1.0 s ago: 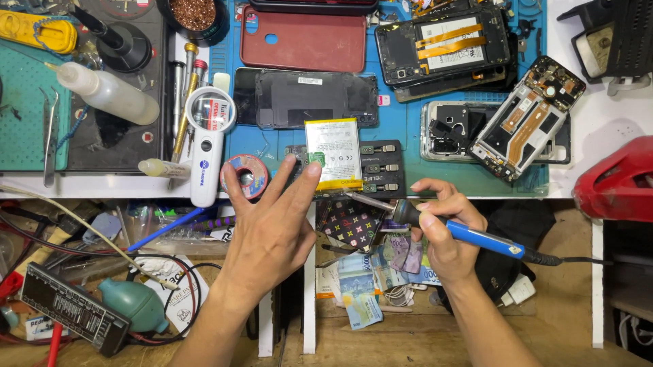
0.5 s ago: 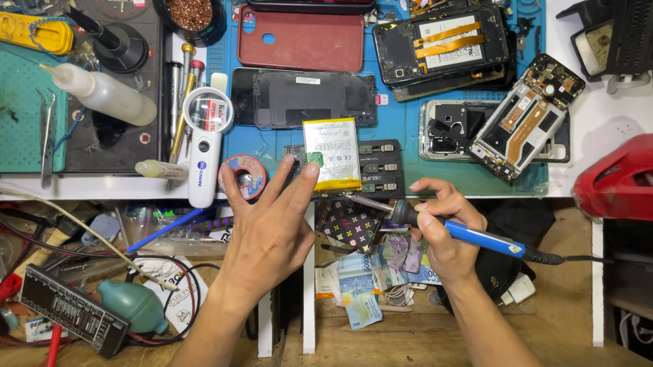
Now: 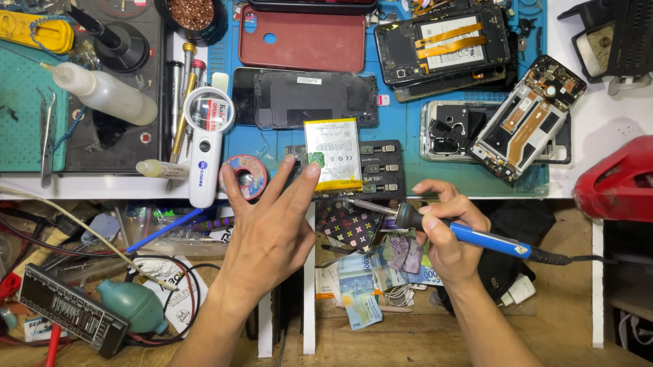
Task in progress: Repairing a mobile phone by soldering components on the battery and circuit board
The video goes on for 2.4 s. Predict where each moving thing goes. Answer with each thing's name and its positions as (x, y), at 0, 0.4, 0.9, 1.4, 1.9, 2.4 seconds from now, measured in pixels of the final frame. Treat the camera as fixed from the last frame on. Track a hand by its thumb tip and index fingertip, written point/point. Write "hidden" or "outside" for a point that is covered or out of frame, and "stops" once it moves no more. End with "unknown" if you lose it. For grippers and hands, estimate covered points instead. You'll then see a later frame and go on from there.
blue soldering iron: (463, 233) (470, 232) (491, 219) (473, 213) (208, 1) (243, 16)
left hand: (297, 220)/(317, 167) (300, 222)/(313, 168) (301, 223)/(313, 169) outside/(349, 364) (371, 350)/(359, 342) outside/(381, 364)
right hand: (428, 215)/(427, 214) (441, 219)/(441, 220) (489, 209)/(493, 225) (439, 183)/(446, 185) (172, 0)/(188, 16) (200, 11)/(213, 27)

